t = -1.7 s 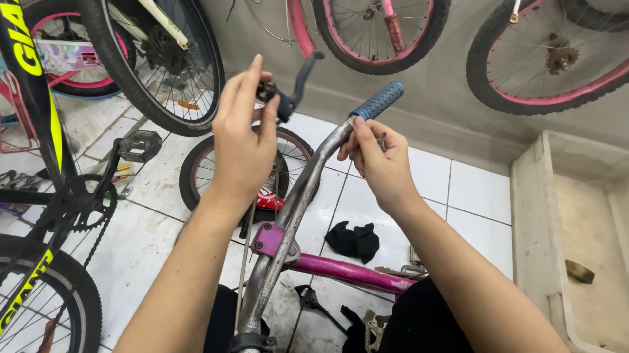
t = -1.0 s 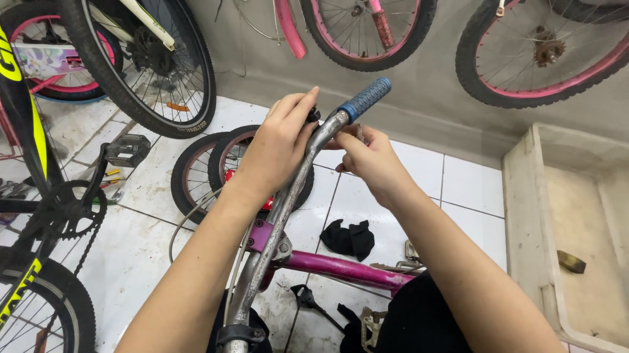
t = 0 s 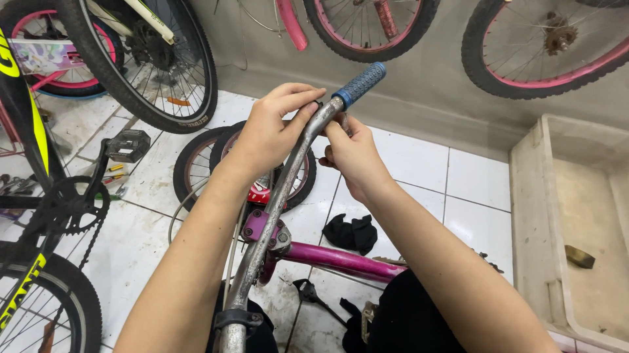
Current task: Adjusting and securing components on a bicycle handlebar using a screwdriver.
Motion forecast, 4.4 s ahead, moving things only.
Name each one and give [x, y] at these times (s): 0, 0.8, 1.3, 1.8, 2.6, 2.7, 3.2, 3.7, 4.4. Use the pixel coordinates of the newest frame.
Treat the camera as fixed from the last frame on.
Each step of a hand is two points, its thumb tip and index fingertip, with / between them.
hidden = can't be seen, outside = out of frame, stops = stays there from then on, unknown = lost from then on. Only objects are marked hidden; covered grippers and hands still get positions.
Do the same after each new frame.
black brake lever with clamp: [319, 105] [320, 115] [325, 112] [317, 114] [318, 116] [318, 115] [327, 107] [329, 108] [334, 105]
small screwdriver with translucent handle: [344, 126] [335, 133] [339, 121] [344, 109] [346, 114] [352, 119] [341, 135] stops
magenta bicycle's steel handlebar with blue grips: [274, 208] [290, 220] [286, 201] [278, 207] [271, 218] stops
left hand: [314, 103]/[324, 90] [311, 103]/[321, 109] [307, 70]/[318, 80] [310, 86]/[321, 89] [308, 118]/[318, 108] [307, 118]/[318, 107] [310, 119]/[319, 106] stops
right hand: [325, 123]/[317, 119] [328, 131]/[316, 141] [337, 84]/[319, 103] [319, 91]/[315, 106] [321, 106]/[313, 113] [322, 119]/[315, 119] [318, 129]/[314, 124] [317, 133]/[314, 132] [315, 129]/[317, 128]

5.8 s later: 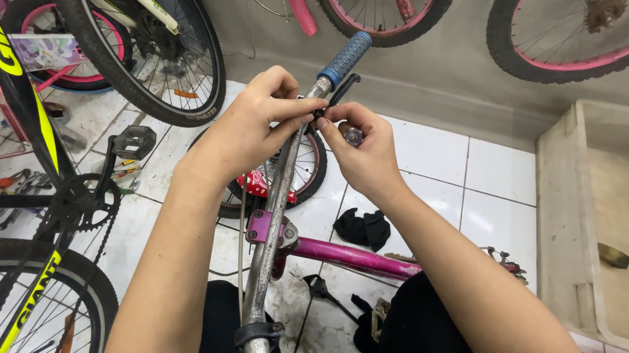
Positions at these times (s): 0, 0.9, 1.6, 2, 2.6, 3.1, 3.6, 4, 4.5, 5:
black brake lever with clamp: [332, 100] [339, 93] [336, 96] [325, 105] [325, 110] [322, 108] [324, 110] [326, 111] [323, 107] [326, 105]
small screwdriver with translucent handle: [351, 134] [358, 128] [353, 135] [374, 124] [356, 147] [358, 126] [372, 126] [371, 125] [366, 127] [356, 138]
magenta bicycle's steel handlebar with blue grips: [276, 218] [283, 211] [280, 215] [279, 217] [282, 219] stops
left hand: [304, 121]/[324, 106] [293, 123]/[331, 100] [306, 107]/[313, 61] [306, 111]/[308, 72] [313, 111]/[322, 91] [312, 109]/[321, 85] [315, 109]/[325, 103] [316, 107]/[332, 107] [314, 105]/[328, 104] [312, 105]/[326, 102]
right hand: [321, 126]/[322, 122] [324, 118]/[326, 120] [320, 120]/[323, 120] [336, 129]/[323, 122] [320, 132]/[332, 108] [328, 123]/[329, 112] [339, 123]/[336, 120] [335, 122]/[330, 119] [330, 121]/[327, 118] [323, 125]/[327, 118]

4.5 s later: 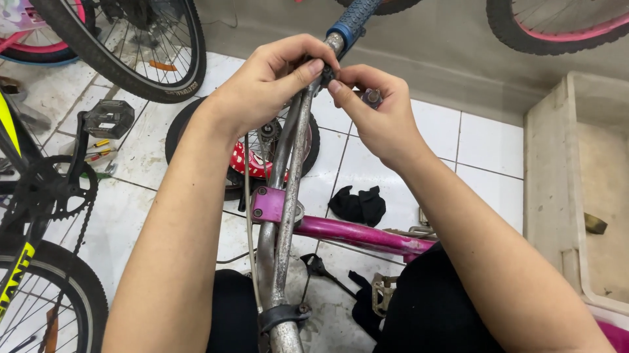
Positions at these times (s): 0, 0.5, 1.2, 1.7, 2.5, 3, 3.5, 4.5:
small screwdriver with translucent handle: [371, 97] [362, 108] [355, 107] [360, 100] [360, 108] [360, 110] [377, 104] [370, 103]
left hand: [319, 71]/[334, 71] [317, 72]/[332, 68] [318, 77]/[332, 73] [317, 73]/[331, 73] [318, 73]/[330, 70] [314, 77]/[332, 73] [326, 82]/[332, 77] [320, 80]/[326, 76]
right hand: [335, 90]/[330, 87] [327, 94]/[331, 87] [323, 97]/[324, 87] [323, 91]/[319, 85] [325, 91]/[324, 86] [328, 91]/[325, 86] stops

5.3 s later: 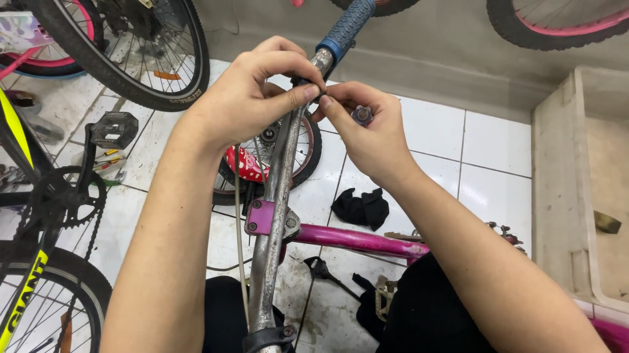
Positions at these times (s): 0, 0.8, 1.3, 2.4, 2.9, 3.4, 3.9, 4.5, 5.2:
black brake lever with clamp: [316, 93] [318, 94] [317, 94] [317, 92] [317, 94] [316, 95] [316, 90] [320, 93] [303, 90]

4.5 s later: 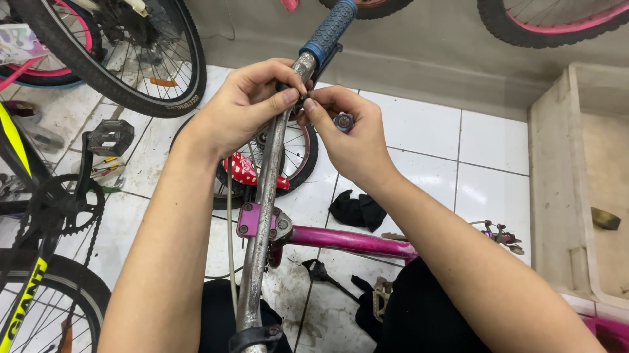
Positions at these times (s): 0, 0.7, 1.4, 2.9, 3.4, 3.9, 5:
black brake lever with clamp: [305, 96] [287, 94] [282, 91] [285, 95] [301, 102] [291, 97] [297, 93]
small screwdriver with translucent handle: [343, 122] [346, 122] [345, 109] [348, 110] [357, 108] [349, 117] [340, 116]
left hand: [294, 100]/[296, 92] [297, 108]/[300, 98] [301, 103]/[302, 94] [294, 107]/[301, 97] [297, 111]/[307, 100] [297, 114]/[303, 105] [296, 94]/[303, 88]

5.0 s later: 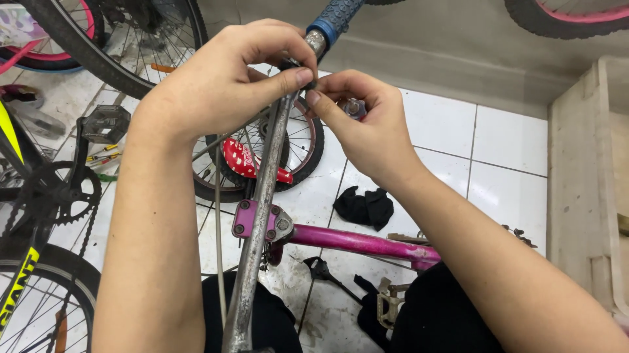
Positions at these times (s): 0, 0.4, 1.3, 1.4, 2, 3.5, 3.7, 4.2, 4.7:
black brake lever with clamp: [303, 78] [303, 75] [311, 68] [312, 70] [308, 66] [298, 75] [301, 78] [305, 81] [304, 85]
small screwdriver with translucent handle: [353, 108] [347, 102] [347, 101] [347, 104] [351, 107] [355, 92] [355, 90] [357, 92] [359, 97]
magenta bicycle's steel handlebar with blue grips: [260, 211] [258, 209] [258, 208] [258, 209] [258, 209] [264, 210] [267, 208] [270, 209] [275, 208]
left hand: [302, 79]/[311, 72] [292, 76]/[303, 68] [293, 79]/[299, 73] [293, 79]/[299, 73] [293, 77]/[306, 34] [290, 62]/[285, 86] [297, 60]/[303, 66] [299, 66]/[313, 76] [299, 71]/[320, 84]
right hand: [313, 101]/[310, 96] [309, 93]/[308, 89] [310, 92]/[309, 90] [310, 93]/[309, 91] [310, 93]/[307, 87] [313, 79]/[311, 86] [315, 79]/[310, 87] stops

